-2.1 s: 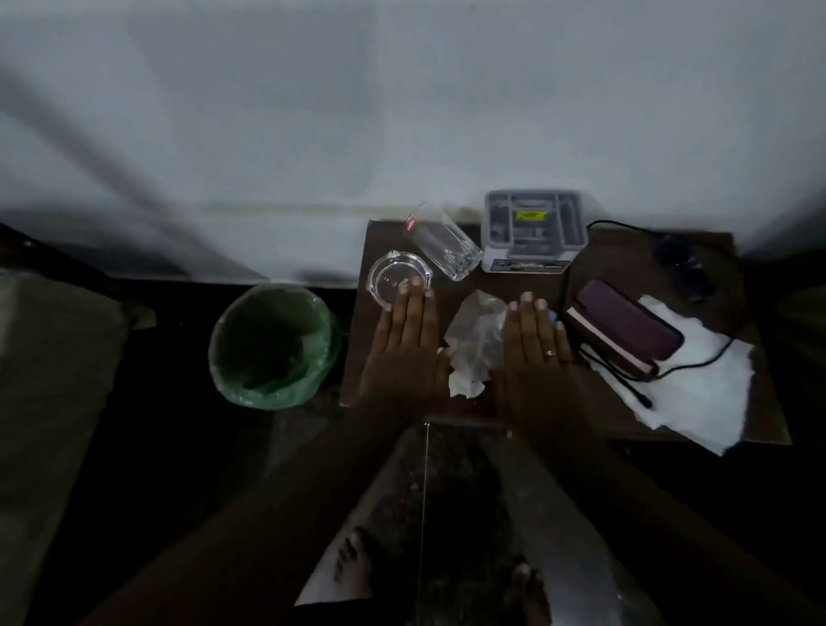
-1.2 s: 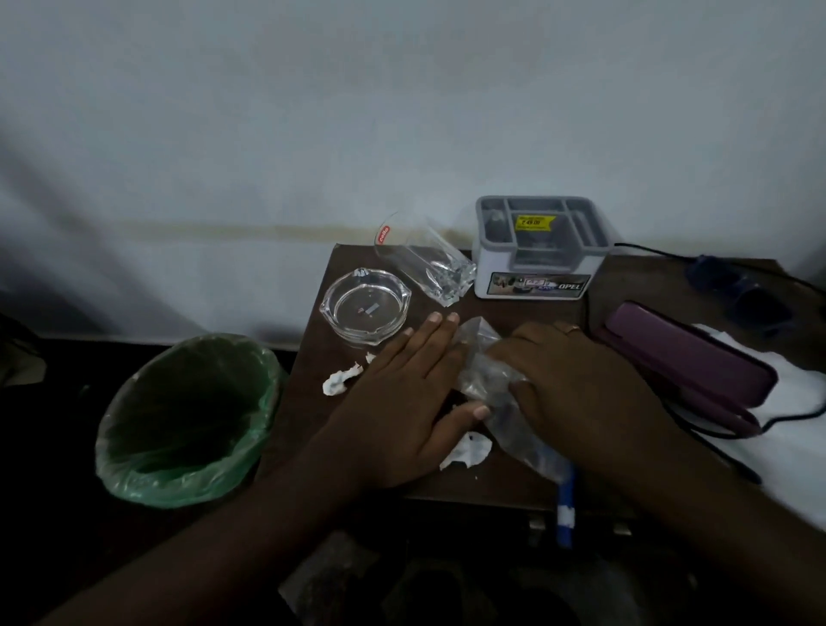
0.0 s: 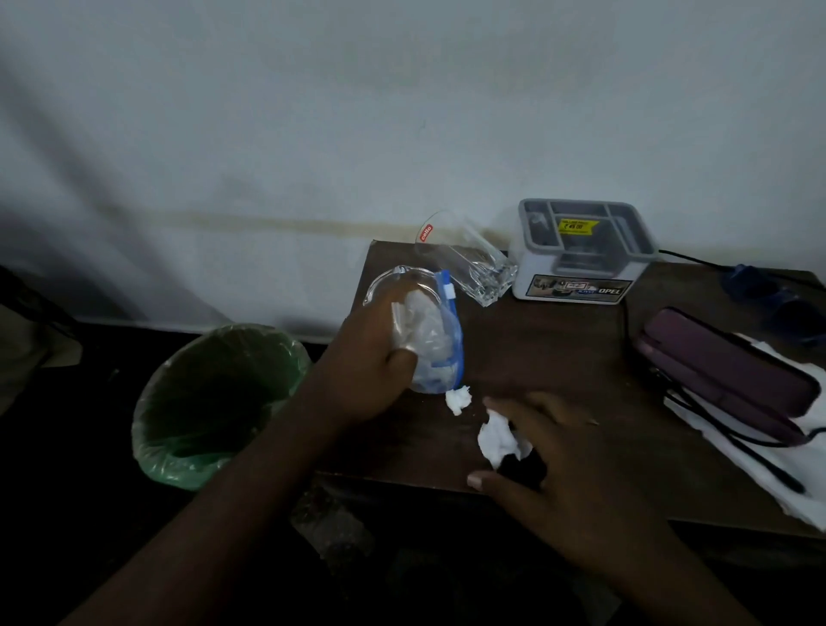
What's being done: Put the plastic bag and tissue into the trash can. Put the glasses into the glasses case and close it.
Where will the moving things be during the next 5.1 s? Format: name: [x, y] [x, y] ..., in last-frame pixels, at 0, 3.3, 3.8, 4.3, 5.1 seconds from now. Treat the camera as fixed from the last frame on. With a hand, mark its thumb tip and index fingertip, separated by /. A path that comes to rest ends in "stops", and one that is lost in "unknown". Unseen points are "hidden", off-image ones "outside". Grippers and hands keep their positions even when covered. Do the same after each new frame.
clear plastic bag with blue zip: [434, 338] hidden [285, 424] stops
blue sunglasses: [774, 303] [774, 303] [774, 303] [774, 303] [756, 290]
right hand: [471, 483]/[477, 412] [305, 296]/[289, 284] [624, 324]/[613, 291] [654, 325]/[633, 297] [787, 268]/[787, 247]

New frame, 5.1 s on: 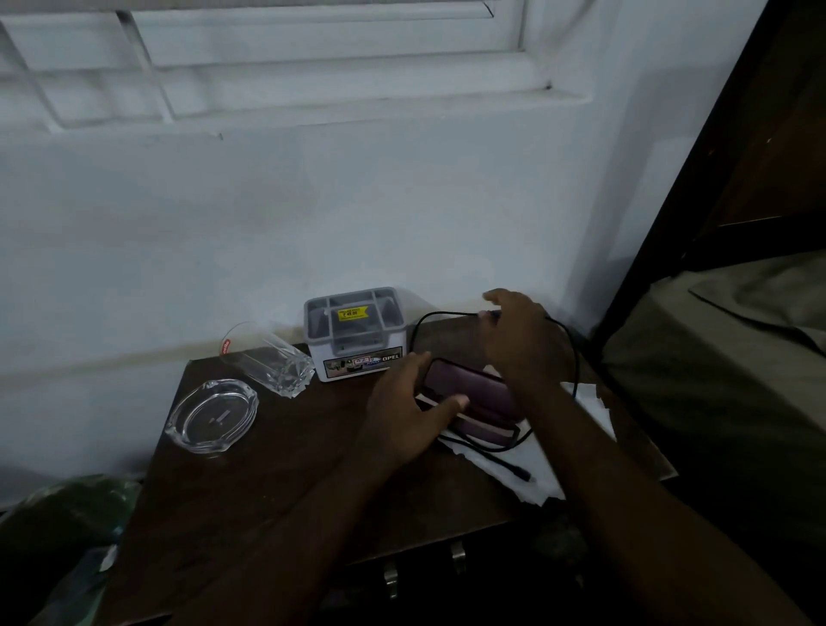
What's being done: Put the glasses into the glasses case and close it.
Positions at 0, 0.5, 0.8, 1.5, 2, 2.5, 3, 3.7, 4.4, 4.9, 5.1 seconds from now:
blue sunglasses: [499, 328] [490, 324] [488, 308] [450, 411] [463, 412] [446, 378] hidden hidden hidden hidden hidden
purple glasses case: [472, 400] [473, 403] [474, 403] [460, 405] [468, 404] [446, 369] [444, 382] [450, 379] [531, 335] [534, 299] [533, 308]
black data cable: [516, 441] [516, 441] [516, 441] [516, 441] [516, 441] [516, 441] [516, 441] [516, 441] [540, 421] [444, 414] [420, 417]
left hand: [464, 397]/[441, 360] [472, 431]/[453, 380] [471, 436]/[452, 376] [454, 438]/[446, 371] [451, 440]/[441, 372] [441, 402]/[408, 345] [421, 356]/[423, 364] [436, 363]/[422, 362] [545, 427]/[536, 419] [396, 411]/[400, 411] [362, 431]/[365, 433]
right hand: [487, 315]/[488, 299] [503, 334]/[501, 329] [488, 319]/[495, 320] [457, 401]/[456, 397] [489, 381]/[490, 375] [464, 347]/[453, 336] [449, 397]/[435, 367] [452, 373]/[458, 373] [509, 348]/[528, 330] [513, 310]/[535, 297] [514, 318]/[536, 313]

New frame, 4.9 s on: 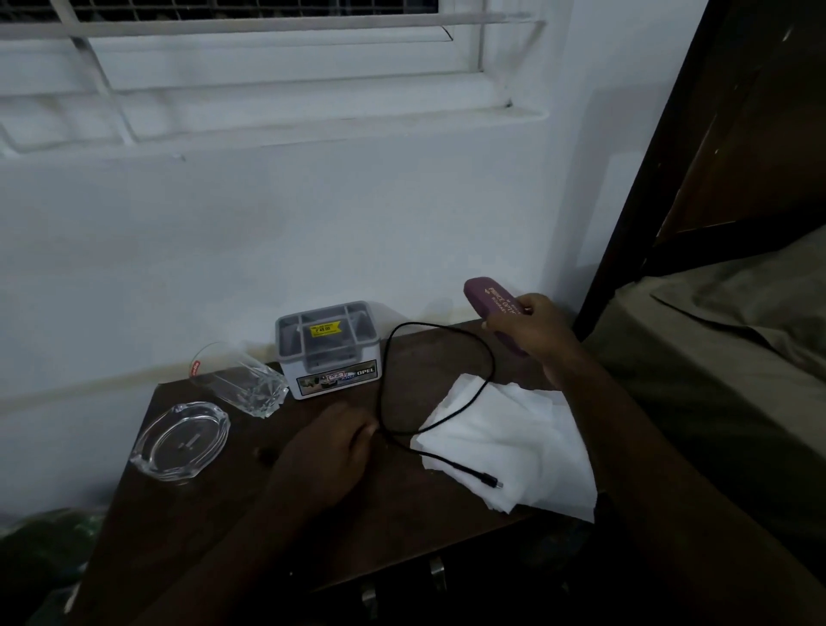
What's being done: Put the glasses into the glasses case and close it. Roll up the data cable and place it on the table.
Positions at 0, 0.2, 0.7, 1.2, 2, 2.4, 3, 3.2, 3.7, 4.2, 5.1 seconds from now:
purple glasses case: [501, 310] [502, 318] [491, 333] [491, 334] [482, 341] stops
black data cable: [419, 427] [392, 431] [386, 436] [380, 440] [348, 378] [299, 399] [296, 437] [294, 363] [266, 290] [226, 211] [236, 224]
left hand: [369, 427]/[374, 426] [334, 449]/[339, 451] [324, 463]/[332, 464] [335, 448]/[337, 451] [312, 412]/[318, 416] [299, 369]/[319, 340] [312, 278]/[337, 276] [313, 252]/[346, 269] [248, 181]/[276, 189] [276, 197]/[286, 225] [256, 156]/[281, 181]
right hand: [483, 321]/[504, 307] [485, 328]/[508, 323] [476, 347]/[500, 335] [476, 348]/[501, 332] [327, 422]/[333, 435] [328, 312]/[322, 316] [331, 275]/[331, 283] [315, 217]/[319, 221] [299, 297]/[297, 298] [308, 185]/[304, 176] [323, 269]/[323, 288]

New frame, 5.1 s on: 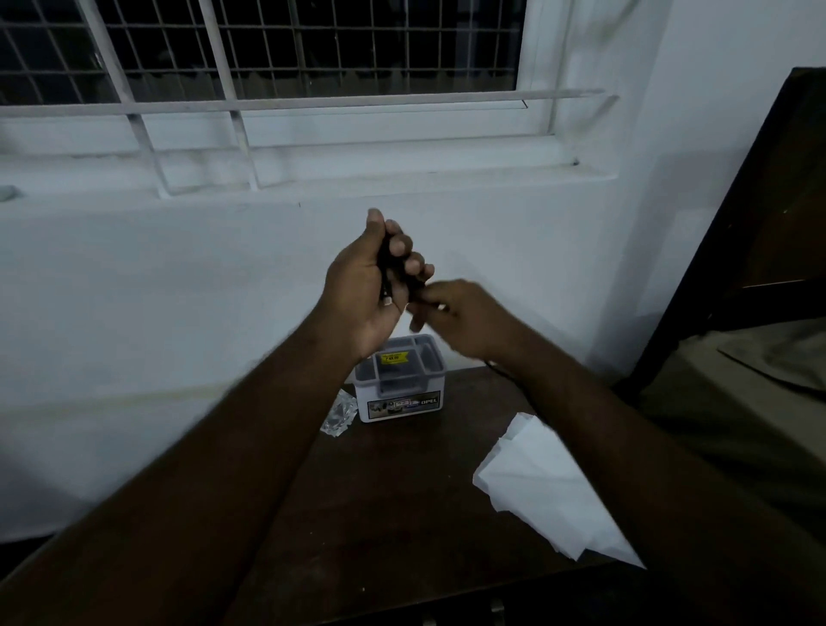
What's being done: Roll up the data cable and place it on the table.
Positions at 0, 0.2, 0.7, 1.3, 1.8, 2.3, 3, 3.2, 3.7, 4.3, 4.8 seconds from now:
black data cable: [400, 275] [394, 292] [417, 345] [399, 335] [406, 337] [402, 346] [390, 347] [399, 367] [403, 356] [407, 365] [403, 350]
left hand: [378, 211]/[400, 233] [387, 257]/[406, 279] [409, 293]/[412, 338] [391, 290]/[395, 325] [408, 312]/[419, 310] [397, 312]/[408, 332] [380, 320]/[390, 311] [393, 347]/[408, 335] [392, 331]/[392, 324] [396, 334]/[410, 332] [393, 326]/[407, 324]
right hand: [416, 306]/[412, 322] [413, 327]/[406, 335] [421, 297]/[406, 283] [412, 324]/[398, 323] [420, 336]/[425, 305] [410, 351]/[420, 334] [404, 332]/[404, 355] [429, 320]/[423, 331] [421, 334]/[405, 343] [412, 353]/[396, 353] [413, 364]/[410, 344]

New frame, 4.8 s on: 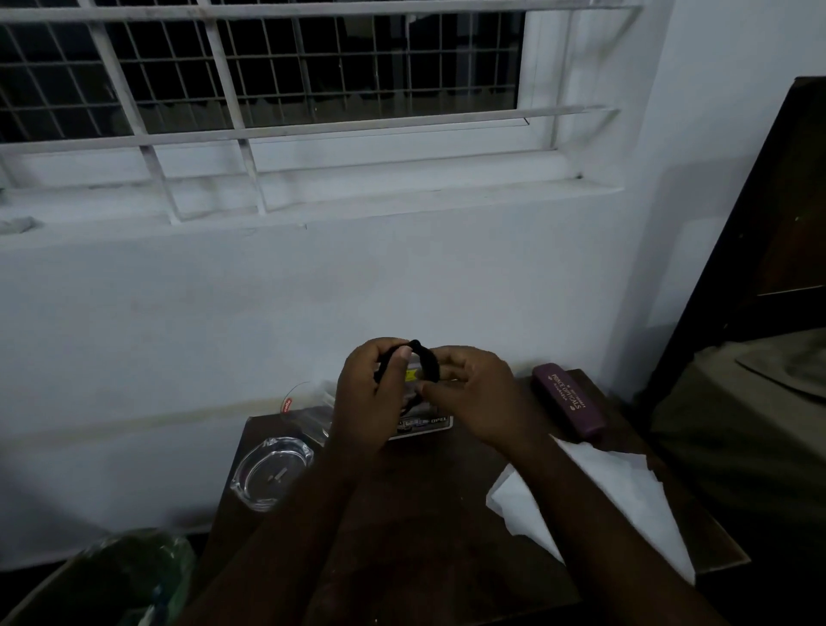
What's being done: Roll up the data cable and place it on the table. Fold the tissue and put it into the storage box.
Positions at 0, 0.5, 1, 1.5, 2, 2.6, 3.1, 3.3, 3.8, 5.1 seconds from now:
black data cable: [412, 370] [401, 368] [437, 363] [495, 385] [505, 401] stops
gray compartment storage box: [416, 400] [416, 400] [416, 400] [416, 400] [416, 400] [416, 400] [411, 402] [418, 430] [455, 442] [455, 442]
left hand: [401, 346]/[415, 344] [380, 341]/[394, 341] [417, 379]/[420, 368] [479, 404]/[472, 392] [488, 422]/[495, 415] [439, 412]/[447, 405] [372, 413]/[373, 417] [370, 441]/[375, 439] [530, 486]/[524, 473] [529, 477]/[520, 462]
right hand: [422, 384]/[419, 364] [415, 387]/[413, 366] [451, 370]/[450, 362] [513, 393]/[508, 388] [520, 406]/[516, 414] [446, 389]/[440, 383] [449, 422]/[431, 401] [458, 457]/[435, 437] [569, 439]/[556, 429] [549, 472]/[555, 456]

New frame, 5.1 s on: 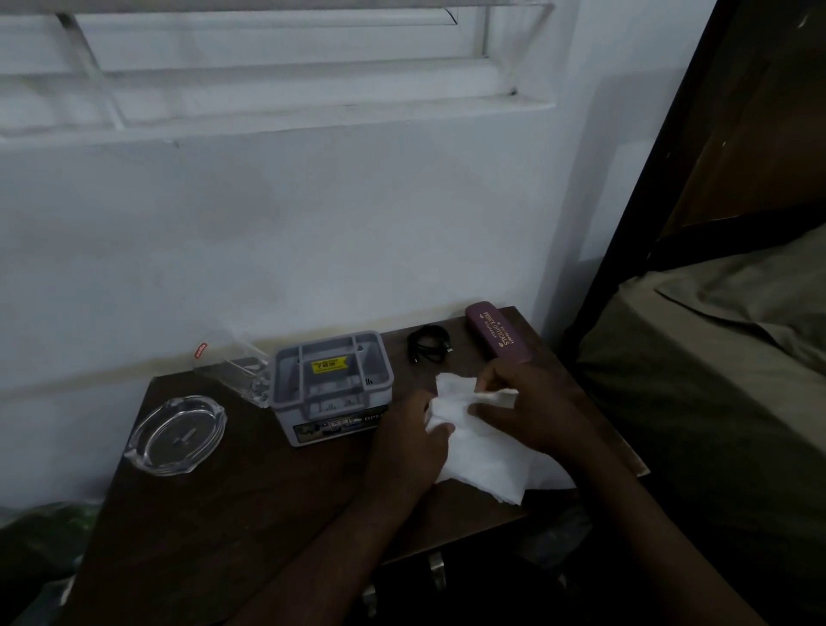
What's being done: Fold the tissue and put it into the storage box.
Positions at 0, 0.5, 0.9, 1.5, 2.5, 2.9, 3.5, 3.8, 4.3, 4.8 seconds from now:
white tissue sheets: [480, 432] [485, 409] [487, 381] [475, 412] [474, 403] [483, 382] [444, 358] [409, 299] [371, 337] [379, 349]
left hand: [451, 416]/[443, 402] [474, 415]/[451, 403] [461, 377]/[455, 366] [457, 420]/[456, 395] [450, 388]/[447, 378] [451, 384]/[437, 318] [413, 356]/[407, 350] [370, 317]/[347, 298] [355, 341]/[360, 332] [352, 330]/[346, 303]
right hand: [471, 409]/[477, 394] [489, 374]/[490, 370] [500, 353]/[493, 342] [494, 384]/[487, 368] [488, 403]/[481, 371] [518, 373]/[512, 335] [480, 353]/[476, 340] [432, 276]/[437, 261] [373, 309]/[381, 288] [358, 319]/[386, 293]

